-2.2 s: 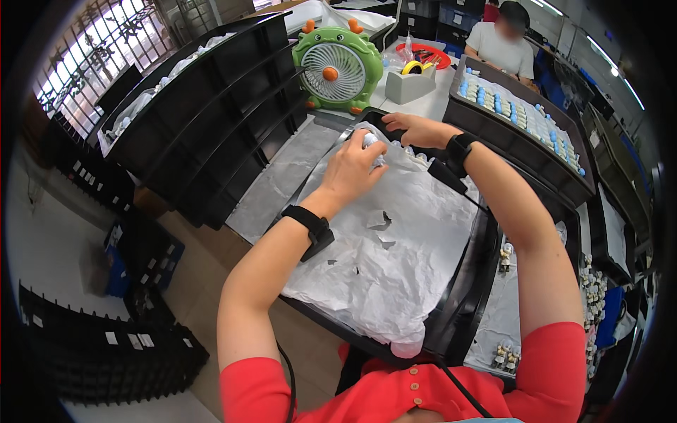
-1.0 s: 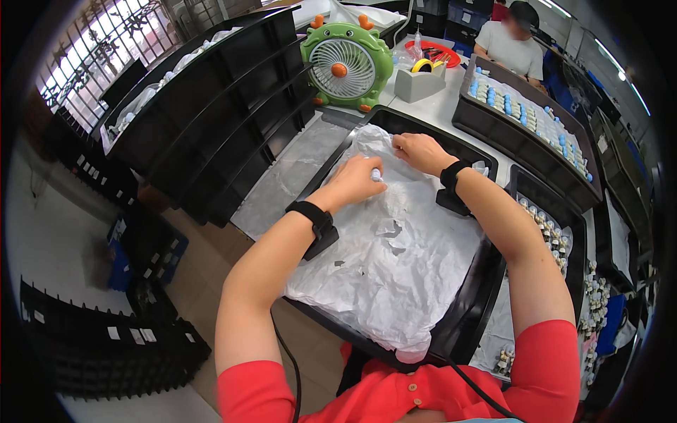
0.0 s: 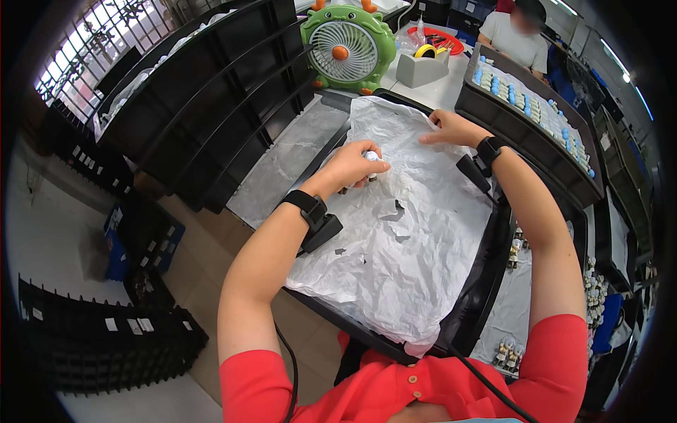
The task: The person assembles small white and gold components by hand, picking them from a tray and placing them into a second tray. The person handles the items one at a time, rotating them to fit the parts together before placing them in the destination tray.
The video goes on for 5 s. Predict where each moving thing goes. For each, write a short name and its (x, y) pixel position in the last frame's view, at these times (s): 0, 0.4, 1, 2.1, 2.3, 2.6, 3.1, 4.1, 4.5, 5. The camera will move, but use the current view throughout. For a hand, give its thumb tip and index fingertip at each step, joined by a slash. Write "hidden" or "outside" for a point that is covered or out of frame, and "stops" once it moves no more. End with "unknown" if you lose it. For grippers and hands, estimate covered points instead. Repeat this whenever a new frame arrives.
small white and gold figurine: hidden hidden hidden hidden hidden hidden hidden (308, 208) (319, 232) (384, 175)
small white and gold figurine: (370, 162) (370, 158) (382, 150) (379, 141) (383, 149) (385, 150) (381, 140) (279, 228) (297, 238) (362, 191)
left hand: (389, 168)/(379, 163) (388, 165)/(376, 160) (397, 159)/(386, 152) (395, 150)/(384, 143) (399, 159)/(388, 150) (404, 161)/(392, 150) (406, 150)/(394, 140) (312, 200)/(313, 191) (341, 235)/(333, 225) (393, 150)/(390, 157)
right hand: (426, 139)/(432, 124) (447, 123)/(452, 120) (439, 149)/(434, 116) (468, 201)/(460, 164) (451, 222)/(432, 185) (417, 324)/(396, 308) (380, 301)/(360, 283) (322, 248)/(317, 251) (366, 296)/(344, 276) (388, 195)/(399, 161)

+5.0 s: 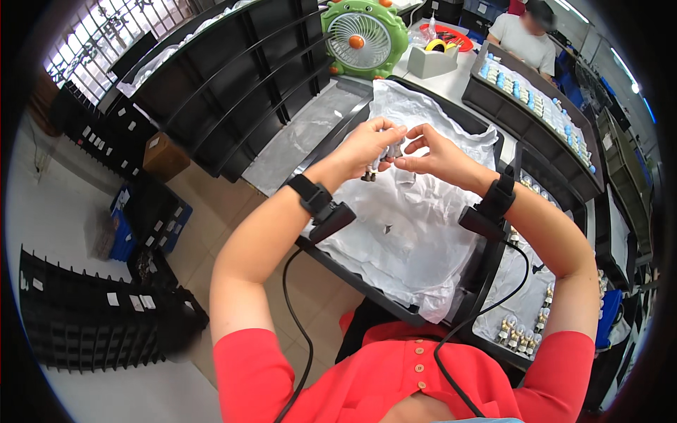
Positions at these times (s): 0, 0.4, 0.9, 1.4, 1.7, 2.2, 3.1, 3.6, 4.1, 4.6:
small white and gold figurine: (396, 150) (418, 153) (413, 118) (415, 123) (410, 119) (395, 122) (389, 123) (385, 124) hidden hidden
small white and gold figurine: hidden hidden hidden hidden hidden hidden hidden hidden (385, 136) (395, 119)
small white and gold figurine: (374, 164) (392, 171) (373, 151) (372, 152) (374, 155) (372, 159) (372, 160) (371, 159) (374, 149) (373, 148)
left hand: (405, 127)/(401, 135) (420, 141)/(420, 141) (383, 123)/(372, 117) (382, 122)/(371, 117) (384, 128)/(374, 120) (385, 131)/(370, 122) (386, 132)/(370, 123) (385, 131)/(372, 123) (384, 120)/(390, 124) (384, 116)/(389, 122)
right hand: (399, 166)/(409, 140) (421, 159)/(418, 141) (421, 130)/(410, 110) (425, 135)/(414, 115) (419, 126)/(411, 112) (405, 127)/(399, 112) (391, 139)/(392, 123) (387, 139)/(391, 117) (393, 136)/(382, 119) (396, 135)/(391, 110)

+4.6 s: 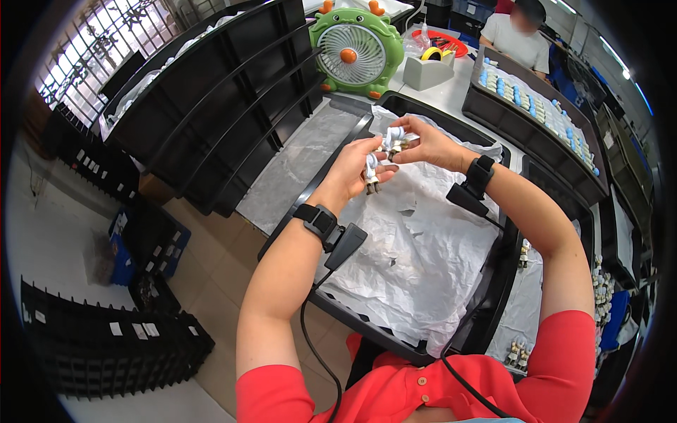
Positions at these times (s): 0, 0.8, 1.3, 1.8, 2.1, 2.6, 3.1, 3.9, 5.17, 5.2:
small white and gold figurine: (394, 141) (397, 149) (393, 156) stops
small white and gold figurine: (371, 173) (371, 177) (371, 177) (374, 167) (388, 154) (415, 158) stops
left hand: (382, 138)/(387, 143) (381, 139)/(384, 151) (381, 137)/(376, 144) (354, 119)/(373, 136) (352, 107)/(386, 119) (409, 194)/(392, 170) (407, 209)/(393, 180) (401, 205)/(387, 182) (308, 254)/(314, 233) (303, 250)/(311, 234)
right hand: (396, 159)/(389, 129) (396, 145)/(404, 139) (403, 165)/(402, 144) (388, 158)/(383, 130) (388, 175)/(371, 139) (416, 166)/(410, 149) (419, 174)/(410, 150) (424, 164)/(415, 146) (432, 303)/(439, 287) (431, 302)/(440, 287)

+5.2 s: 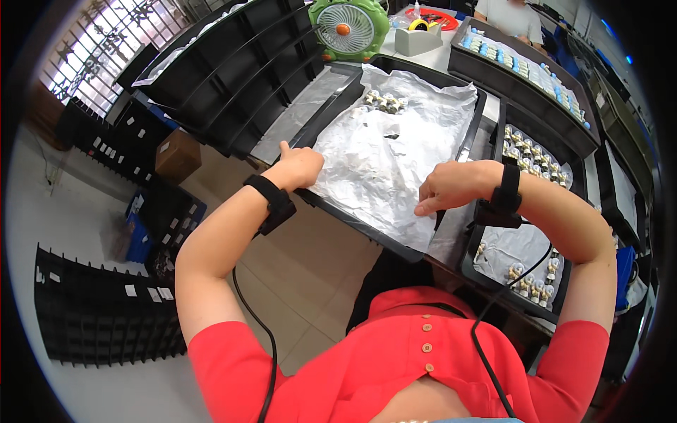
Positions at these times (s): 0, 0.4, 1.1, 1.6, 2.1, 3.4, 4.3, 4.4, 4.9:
crumpled white paper sheet: (390, 151) (389, 148) (409, 138) stops
black plastic tray: (387, 154) (386, 152) (399, 142) stops
left hand: (306, 182)/(313, 170) (307, 169)/(307, 168) (325, 196)/(318, 190) (528, 197)/(539, 185) (507, 155)/(503, 135) (518, 166)/(518, 154) (523, 161)/(531, 163) stops
right hand: (417, 211)/(427, 204) (409, 212)/(425, 209) (456, 239)/(443, 214) (528, 185)/(526, 163) (512, 187)/(523, 137) (511, 198)/(544, 143) stops

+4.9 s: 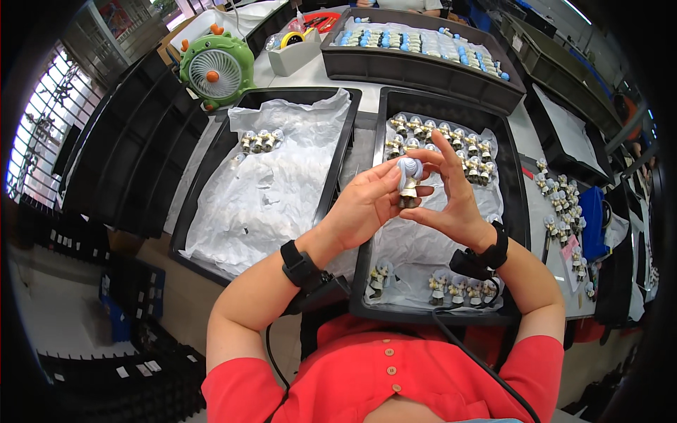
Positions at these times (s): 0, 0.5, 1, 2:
small white and gold figurine: (409, 181) (417, 180) (414, 180) (292, 139)
left hand: (397, 163)/(423, 159) (411, 184)/(424, 154) (413, 186)/(418, 147) (290, 138)/(294, 125)
right hand: (406, 213)/(433, 131) (407, 201)/(427, 146) (403, 211)/(421, 142) (419, 181)/(418, 140)

